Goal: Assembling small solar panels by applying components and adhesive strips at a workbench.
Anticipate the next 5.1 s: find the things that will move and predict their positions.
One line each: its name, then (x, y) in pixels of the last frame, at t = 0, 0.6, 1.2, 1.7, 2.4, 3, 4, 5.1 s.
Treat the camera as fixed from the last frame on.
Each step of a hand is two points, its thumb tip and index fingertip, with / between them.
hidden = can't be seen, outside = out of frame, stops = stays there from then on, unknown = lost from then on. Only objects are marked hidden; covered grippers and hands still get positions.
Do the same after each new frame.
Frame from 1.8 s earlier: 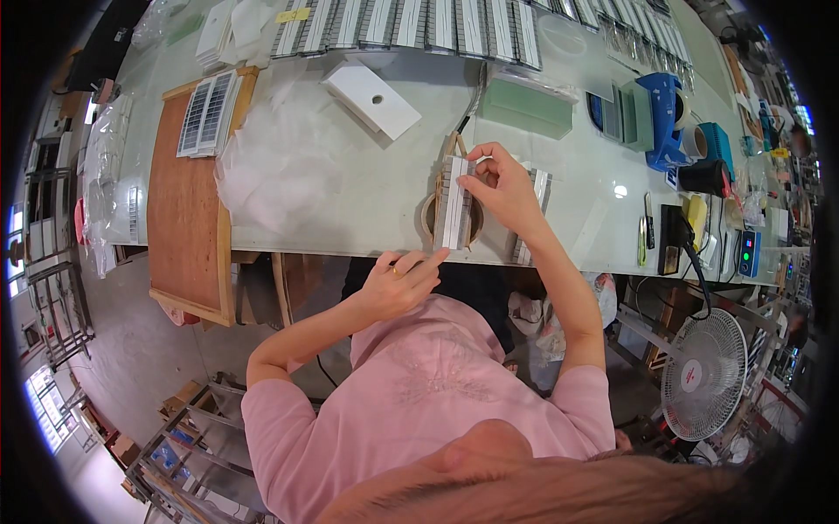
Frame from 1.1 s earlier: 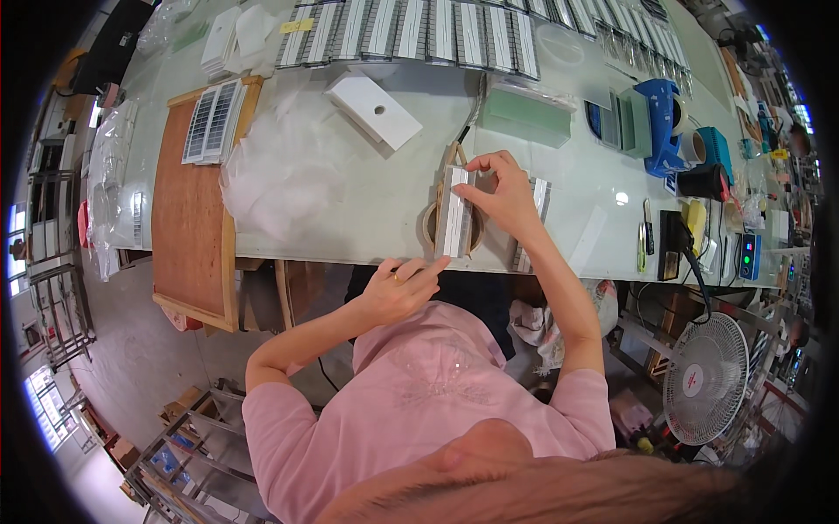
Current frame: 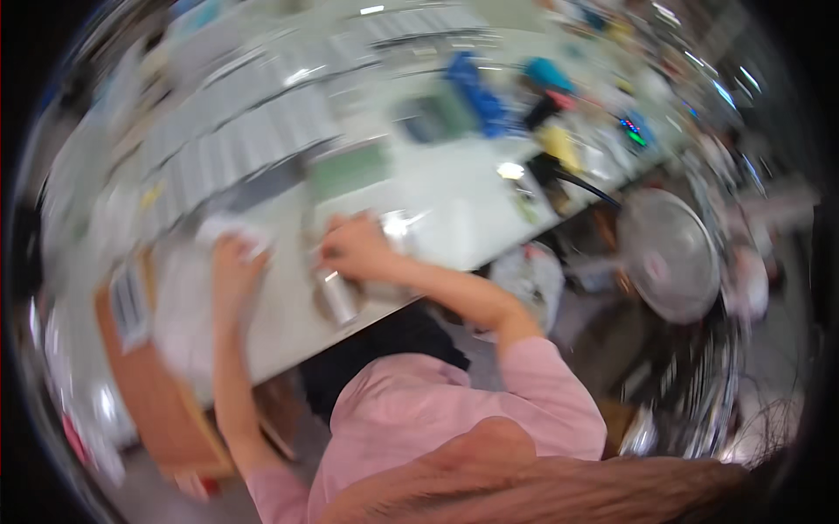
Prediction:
solar cell strip: (336, 291) (342, 301) hidden hidden (327, 285) (337, 287) (337, 310) (125, 306)
white backing sheet with hole: (233, 236) (310, 257) (335, 287) (335, 285) (324, 283) (336, 288) (336, 310) (125, 306)
left hand: (261, 258)/(246, 250) (304, 307)/(305, 296) (341, 338)/(340, 333) (339, 338)/(339, 333) (325, 304)/(315, 278) (317, 290)/(320, 291) (333, 317)/(319, 306) (132, 305)/(125, 289)
right hand: (326, 267)/(328, 261) (319, 241)/(316, 246) (342, 275)/(352, 263) (341, 274)/(351, 261) (348, 277)/(344, 270) (343, 265)/(356, 253) (345, 288)/(353, 264) (331, 181)/(329, 170)

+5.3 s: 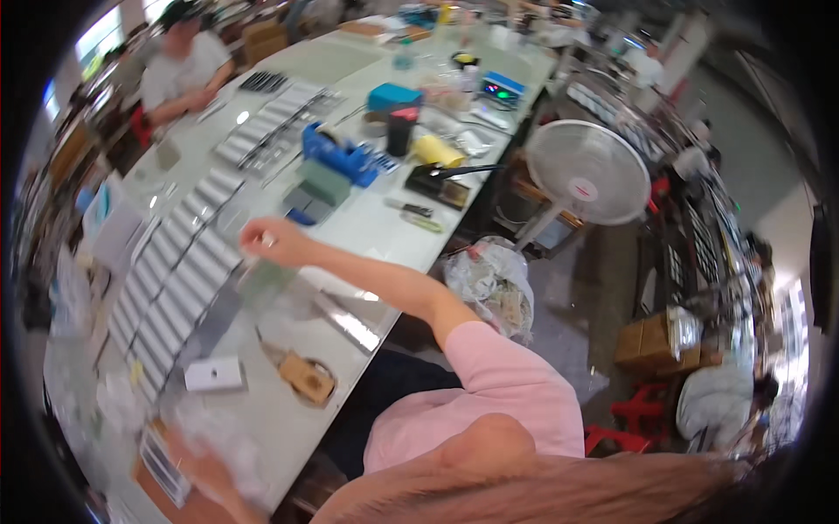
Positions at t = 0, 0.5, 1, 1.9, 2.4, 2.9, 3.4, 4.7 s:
translucent film strip: hidden (227, 440) (250, 428) (318, 369) stops
solar cell strip: (346, 321) (346, 321) (346, 321) (346, 321) (346, 321) (346, 321) (354, 312) (316, 338)
left hand: (191, 434)/(171, 423) (254, 425)/(240, 414) (262, 413)/(257, 403) (348, 394)/(343, 391) (348, 394)/(340, 391) (354, 395)/(341, 390) (368, 406)/(356, 398) (350, 403)/(345, 392)
right hand: (254, 248)/(253, 244) (310, 344)/(290, 324) (302, 375)/(298, 370) (297, 350)/(299, 337) (295, 352)/(296, 337) (325, 297)/(317, 282) (349, 290)/(338, 273) (313, 316)/(300, 298)

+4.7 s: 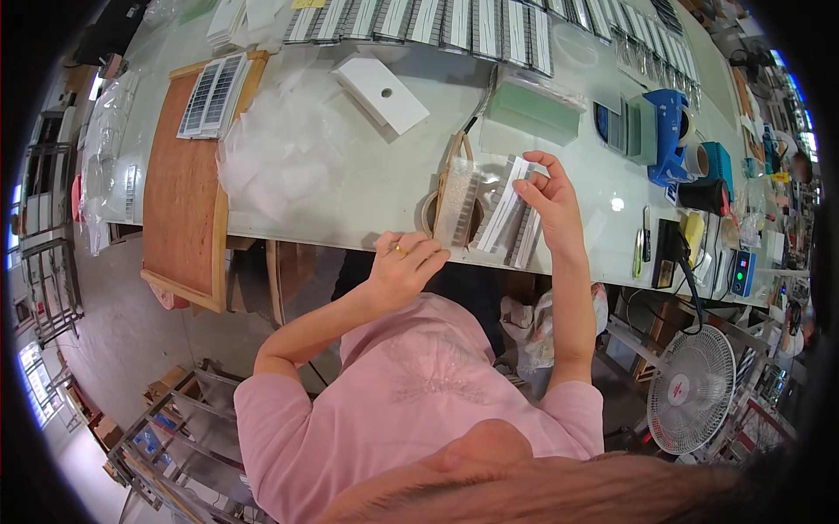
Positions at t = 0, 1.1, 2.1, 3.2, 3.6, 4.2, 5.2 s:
solar cell strip: (503, 206) (455, 210) (457, 209) (456, 207) (459, 209) (451, 224) hidden
white backing sheet with hole: (383, 93) (383, 93) (383, 93) (383, 93) (384, 89) (452, 155) (454, 208)
left hand: (432, 262)/(444, 254) (431, 279)/(436, 270) (426, 271)/(430, 269) (425, 271)/(432, 268) (407, 132)/(394, 111) (413, 202)/(424, 193) (422, 256)/(427, 252)
right hand: (515, 181)/(523, 154) (464, 187)/(474, 167) (463, 187)/(477, 166) (460, 186)/(475, 163) (473, 186)/(489, 168) (480, 153)/(462, 156) (470, 203)/(481, 212)

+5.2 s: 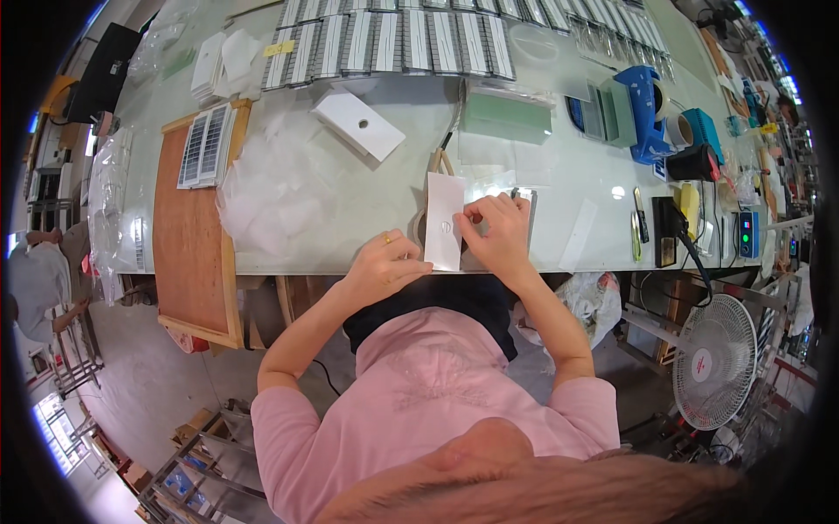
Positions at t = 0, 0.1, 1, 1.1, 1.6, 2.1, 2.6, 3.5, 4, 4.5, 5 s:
solar cell strip: hidden hidden (444, 221) (459, 222) (437, 236) (436, 239) (369, 243) (203, 145) (194, 151) stops
white backing sheet with hole: (444, 223) (447, 221) (447, 222) (461, 223) (436, 236) (435, 239) (368, 243) (204, 145) (194, 151) stops
translucent film strip: hidden hidden hidden hidden hidden hidden hidden hidden (268, 210) (275, 200) (446, 240)
left hand: (422, 273)/(426, 268) (425, 272)/(427, 267) (423, 235)/(427, 179) (437, 232)/(438, 186) (431, 241)/(415, 217) (432, 244)/(415, 222) (357, 240)/(358, 221) (194, 146)/(190, 139) (272, 198)/(263, 190) (284, 186)/(288, 177) (433, 268)/(426, 234)
right hand: (461, 215)/(473, 222) (464, 215)/(475, 220) (452, 216)/(468, 200) (469, 206)/(485, 194) (461, 221)/(480, 211) (460, 226)/(485, 203) (474, 191)/(490, 167) (557, 93)/(557, 86) (494, 202)/(509, 163) (459, 205)/(475, 163) (457, 211)/(464, 208)

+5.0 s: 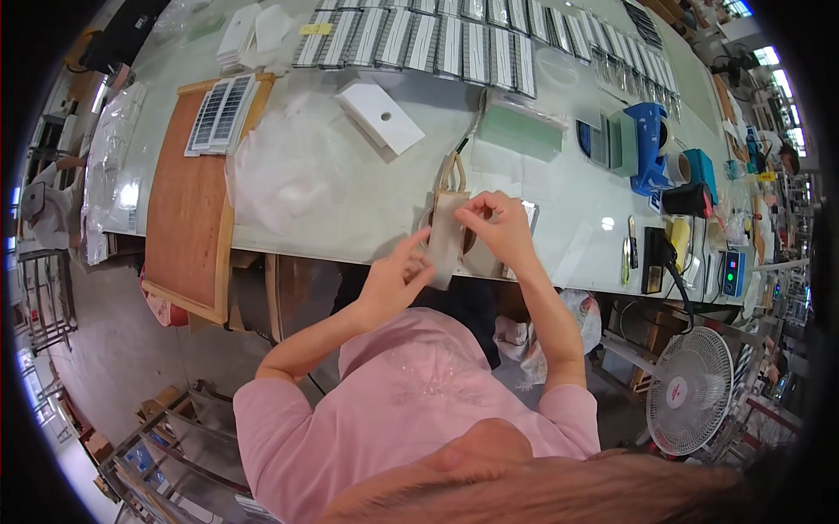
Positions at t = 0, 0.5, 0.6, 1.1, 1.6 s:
translucent film strip: (446, 241) (452, 227) (451, 226) (451, 221) (446, 217)
left hand: (430, 267)/(427, 234) (433, 267)/(434, 263) (434, 264)/(432, 261) (431, 272)/(431, 267) (425, 273)/(434, 261)
right hand: (459, 215)/(466, 213) (466, 195)/(477, 193) (465, 193)/(477, 192) (463, 198)/(478, 177) (525, 221)/(537, 199)

